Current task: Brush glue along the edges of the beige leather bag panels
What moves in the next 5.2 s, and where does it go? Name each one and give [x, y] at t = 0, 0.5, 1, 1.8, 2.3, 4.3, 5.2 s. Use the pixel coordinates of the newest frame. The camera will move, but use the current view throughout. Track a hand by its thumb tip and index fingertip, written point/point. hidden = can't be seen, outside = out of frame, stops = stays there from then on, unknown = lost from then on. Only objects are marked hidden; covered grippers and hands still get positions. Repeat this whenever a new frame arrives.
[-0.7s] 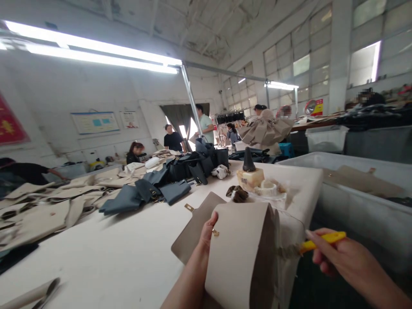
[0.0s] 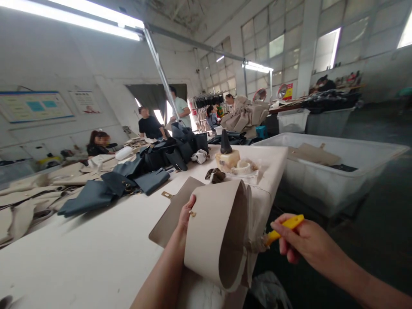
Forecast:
beige leather bag panel with gold clasp: [211, 230] [207, 219] [201, 205] [215, 222] [212, 215] hidden [213, 227]
yellow-handled glue brush: [278, 232] [303, 203] [299, 173] [311, 171] [257, 154] [254, 174] [256, 181]
right hand: [270, 219]/[273, 231] [303, 197]/[298, 200] [302, 172]/[300, 171] [309, 167]/[306, 168] [254, 148]/[255, 156] [251, 172]/[251, 178] [254, 177]/[253, 180]

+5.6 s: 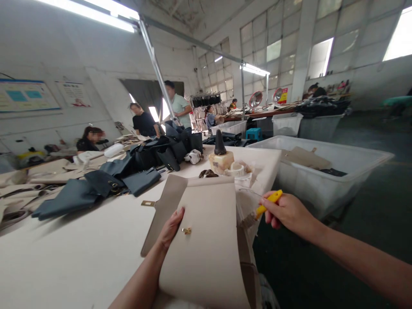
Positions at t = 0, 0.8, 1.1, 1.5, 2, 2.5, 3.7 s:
beige leather bag panel with gold clasp: [203, 236] [204, 243] [204, 244] [204, 243] [204, 208] [184, 188] [187, 237]
yellow-handled glue brush: [263, 208] [276, 239] [266, 212] [271, 226] [312, 214] [322, 211] [268, 222]
left hand: [187, 209]/[188, 208] [188, 211]/[188, 210] [187, 212]/[187, 211] [187, 211]/[189, 210] [180, 171]/[181, 169] [131, 149]/[135, 145] [151, 259]/[155, 239]
right hand: [259, 199]/[263, 214] [269, 222]/[269, 233] [264, 204]/[264, 215] [267, 214]/[269, 223] [316, 203]/[311, 207] [326, 202]/[318, 207] [260, 211]/[267, 227]

